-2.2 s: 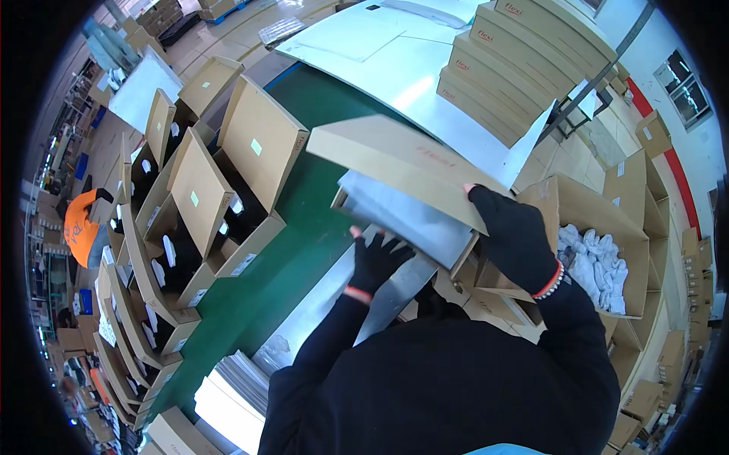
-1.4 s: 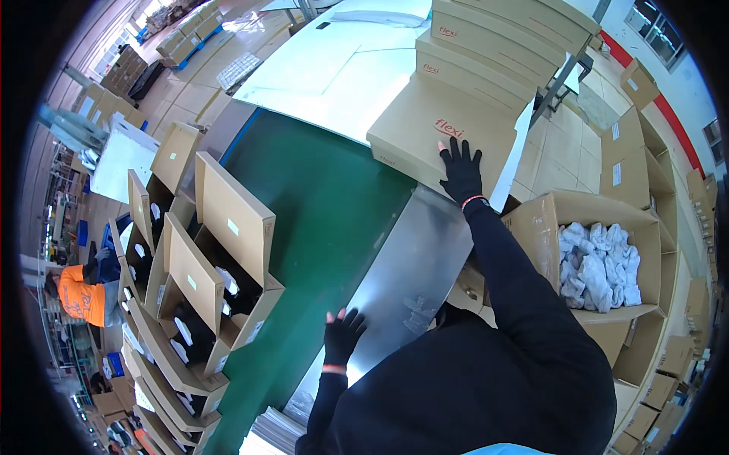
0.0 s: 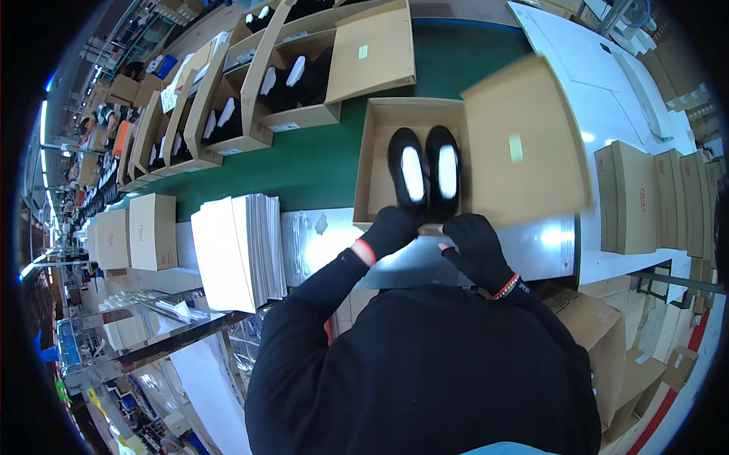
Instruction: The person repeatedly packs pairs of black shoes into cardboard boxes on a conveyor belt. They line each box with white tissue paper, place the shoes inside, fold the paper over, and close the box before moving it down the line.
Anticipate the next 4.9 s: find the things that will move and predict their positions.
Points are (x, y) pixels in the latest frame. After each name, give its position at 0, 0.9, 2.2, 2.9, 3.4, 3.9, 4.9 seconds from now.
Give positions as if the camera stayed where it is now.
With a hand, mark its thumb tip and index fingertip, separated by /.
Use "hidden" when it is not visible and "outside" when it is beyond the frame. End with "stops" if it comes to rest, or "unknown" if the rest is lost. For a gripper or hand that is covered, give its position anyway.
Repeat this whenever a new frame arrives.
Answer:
cardboard shoe box: (412, 163) (443, 187) (404, 222) hidden hidden (471, 210) (471, 210)
black ankle boot: (408, 168) (388, 145) (300, 236) stops
black ankle boot: (443, 171) (409, 189) (347, 235) stops
white tissue paper sheet: hidden hidden (175, 405) (382, 218) (455, 202) (496, 211) (493, 238)
left hand: (419, 232)/(421, 219) (367, 199)/(355, 175) (169, 421)/(166, 418) (308, 247)/(232, 182) (349, 123)/(357, 105) (356, 124)/(338, 104) (448, 221)/(441, 182)
right hand: (446, 250)/(448, 228) (448, 264)/(444, 256) (397, 247)/(379, 230) (584, 151)/(597, 126) (647, 257)/(658, 255) (635, 286)/(628, 282) (467, 152)/(471, 137)

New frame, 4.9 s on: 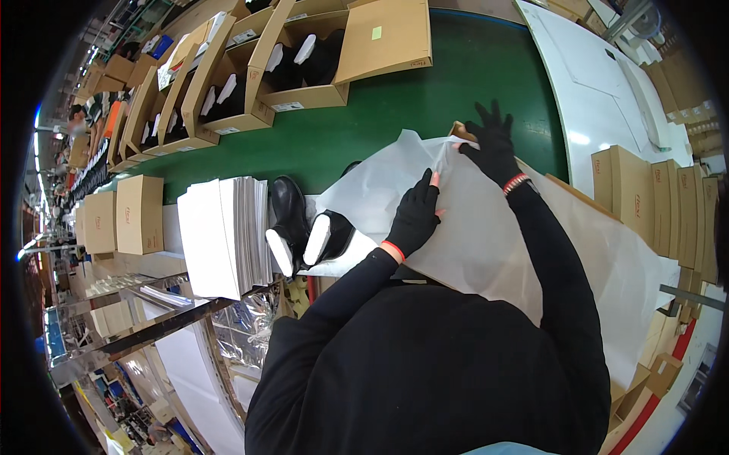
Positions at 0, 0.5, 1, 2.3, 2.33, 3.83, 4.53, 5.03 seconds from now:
black ankle boot: (330, 233) (330, 233) (330, 233) (389, 263) (400, 254) (483, 210) (483, 210) hidden
white tissue paper sheet: (484, 233) (482, 218) (504, 228) (529, 256) (529, 256) (529, 256) (527, 262) (520, 236)
left hand: (440, 213)/(434, 174) (412, 201)/(396, 172) (416, 252)/(417, 219) (326, 192)/(339, 187) (342, 189)/(354, 184) (401, 222)/(418, 214) (359, 172)/(384, 175) (480, 261)/(491, 232)
right hand: (463, 144)/(467, 129) (472, 144)/(483, 111) (476, 223)/(482, 181) (412, 257)/(396, 214) (424, 250)/(411, 211) (492, 257)/(486, 236) (483, 228)/(479, 230) (445, 234)/(463, 205)

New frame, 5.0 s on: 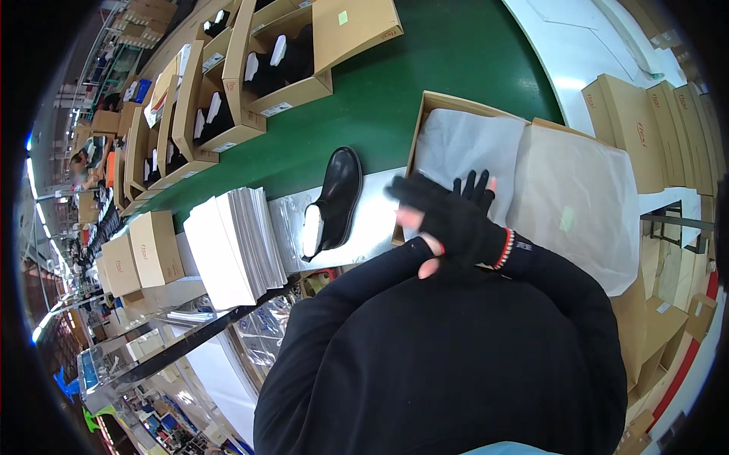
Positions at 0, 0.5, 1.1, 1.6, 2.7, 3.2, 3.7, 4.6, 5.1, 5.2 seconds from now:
black ankle boot: (335, 201) (335, 201) (335, 201) (335, 201) (455, 190) (475, 219) hidden hidden hidden hidden
white tissue paper sheet: (513, 182) (490, 194) (484, 208) (484, 208) (572, 207) (536, 191) (452, 177) (462, 190) (462, 183) (462, 183)
white cardboard sheet: (214, 253) (216, 259) (186, 214) (465, 170) (501, 172) (501, 172) hidden hidden hidden hidden
left hand: (481, 219)/(484, 185) (213, 239)/(192, 243) (174, 236)/(176, 223) (445, 162)/(433, 138) (431, 201)/(435, 169) (463, 196)/(460, 165) (395, 186)/(369, 149) (432, 248)/(425, 244) (381, 186)/(411, 197) (383, 171)/(412, 180)
right hand: (434, 198)/(445, 164) (482, 192)/(482, 166) (474, 175)/(472, 147) (592, 219)/(608, 205) (642, 223)/(637, 222) (549, 218)/(534, 196) (455, 235)/(456, 199) (434, 160)/(435, 126) (627, 220)/(613, 208) (552, 226)/(541, 198)

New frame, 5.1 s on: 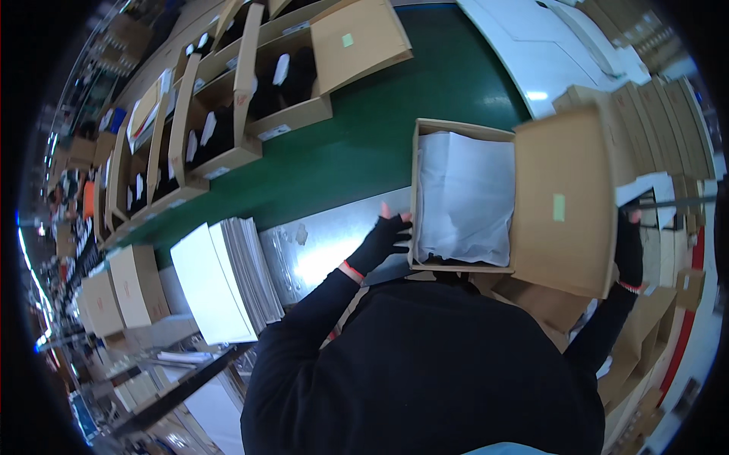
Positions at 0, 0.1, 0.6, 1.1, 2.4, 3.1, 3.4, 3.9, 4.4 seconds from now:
cardboard shoe box: (465, 196) (465, 199) (463, 196) (543, 170) (612, 129) stops
cardboard shoe box: (285, 89) (285, 89) (285, 89) (285, 89) (288, 80) (401, 160) (425, 175) (432, 177) (418, 178)
black ankle boot: hidden hidden hidden hidden (269, 92) (269, 92) (396, 157) (393, 153) (280, 187)
black ankle boot: hidden hidden hidden hidden (438, 174) (438, 174) (438, 174) (426, 171) (317, 215)
left hand: (386, 205)/(410, 216) (389, 190)/(410, 199) (423, 235)/(409, 192) (496, 203)/(498, 179) (308, 114)/(301, 104) (428, 209)/(426, 201) (410, 179)/(408, 152) (410, 176)/(394, 154) (287, 249)/(262, 222)
right hand: (613, 217)/(598, 209) (551, 230)/(538, 207) (503, 241)/(500, 233) (600, 219)/(593, 210) (490, 197)/(492, 183) (450, 245)/(453, 229) (449, 265)/(442, 250) (443, 260)/(435, 248) (447, 259)/(450, 251)

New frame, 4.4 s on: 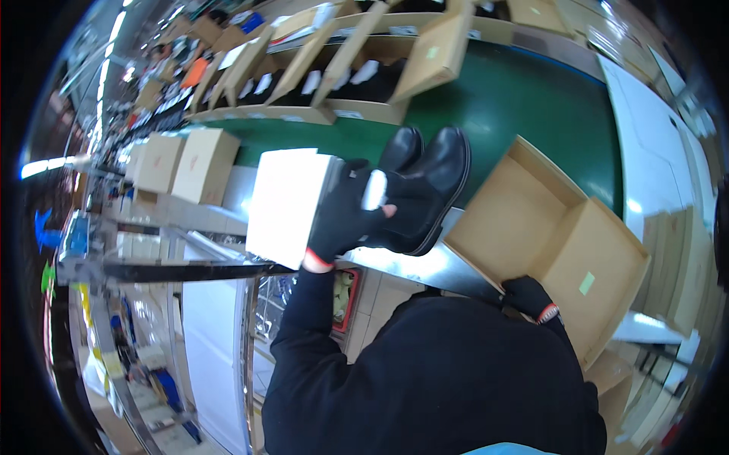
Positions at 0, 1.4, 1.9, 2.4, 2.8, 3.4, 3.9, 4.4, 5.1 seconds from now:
cardboard shoe box: (518, 216) (496, 228) (499, 229) (498, 228) (495, 232) (492, 238) (497, 232) stops
black ankle boot: (396, 159) (365, 217) stops
black ankle boot: (421, 199) (406, 240) stops
white tissue paper sheet: (213, 358) (207, 361) (205, 361) (206, 358) (208, 359) (204, 363) (205, 372) (188, 381) (165, 379)
left hand: (390, 211)/(379, 177) (238, 288)/(234, 289) (234, 282)/(232, 284) (218, 296)/(221, 301) (213, 309)/(218, 313) (213, 296)/(221, 294) (237, 288)/(229, 284) (238, 283)/(231, 280) (184, 359)/(181, 350)
right hand: (501, 298)/(506, 293) (480, 265)/(481, 258) (476, 265)/(477, 259) (478, 261)/(476, 254) (466, 264)/(464, 260) (447, 271)/(445, 266) (388, 309)/(382, 301) (253, 335)/(227, 308) (215, 300)/(192, 286)

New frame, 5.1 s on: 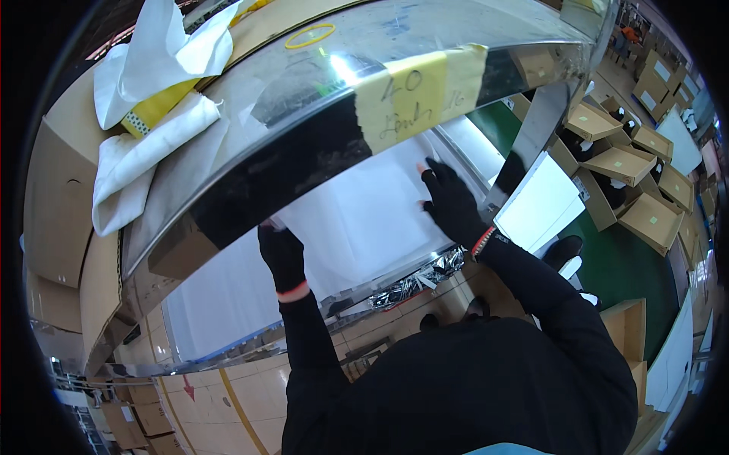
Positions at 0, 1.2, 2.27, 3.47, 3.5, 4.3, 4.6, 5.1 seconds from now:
white tissue paper sheet: (330, 239) (359, 253) (486, 271) (610, 359) (611, 359) (619, 364) (606, 368) (609, 354)
left hand: (288, 215)/(291, 200) (310, 187)/(304, 192) (297, 151)/(275, 147) (632, 263)/(642, 246) (630, 264)/(641, 246) (608, 300)/(614, 285) (585, 330)/(594, 320) (594, 315)/(603, 301)
right hand: (425, 203)/(424, 165) (480, 336)/(466, 328) (668, 299)/(665, 285) outside outside (624, 390)/(643, 384) (595, 362)/(618, 339) (581, 374)/(601, 350)

